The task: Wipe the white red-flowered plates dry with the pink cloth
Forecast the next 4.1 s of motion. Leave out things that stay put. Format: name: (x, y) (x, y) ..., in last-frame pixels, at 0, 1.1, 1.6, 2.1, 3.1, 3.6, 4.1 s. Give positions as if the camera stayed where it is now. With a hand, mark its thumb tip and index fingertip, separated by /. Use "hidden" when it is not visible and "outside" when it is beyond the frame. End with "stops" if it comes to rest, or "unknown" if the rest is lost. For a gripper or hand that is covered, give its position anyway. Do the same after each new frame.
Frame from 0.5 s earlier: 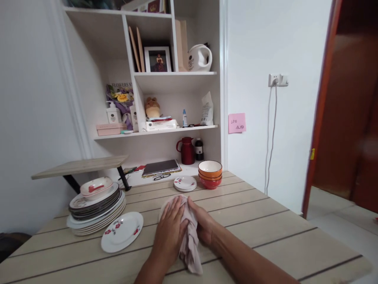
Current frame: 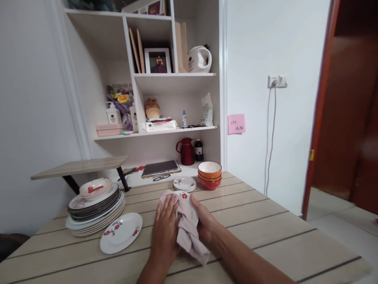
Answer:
white plate with red flowers: (180, 211) (180, 214) (177, 216) (187, 205) (172, 223) (183, 211) (185, 211)
pink cloth: (185, 224) (192, 230) (190, 230) (194, 223) (186, 232) (172, 220) hidden
left hand: (178, 217)/(182, 201) (190, 225)/(192, 207) (183, 221)/(185, 204) (186, 224)/(186, 203) (178, 216)/(175, 198) (158, 210)/(160, 208) unknown
right hand: (191, 194)/(178, 202) (190, 194)/(176, 206) (186, 198)/(172, 209) (196, 190)/(182, 197) (182, 202)/(170, 208) (192, 194)/(182, 198) (188, 198)/(184, 198)

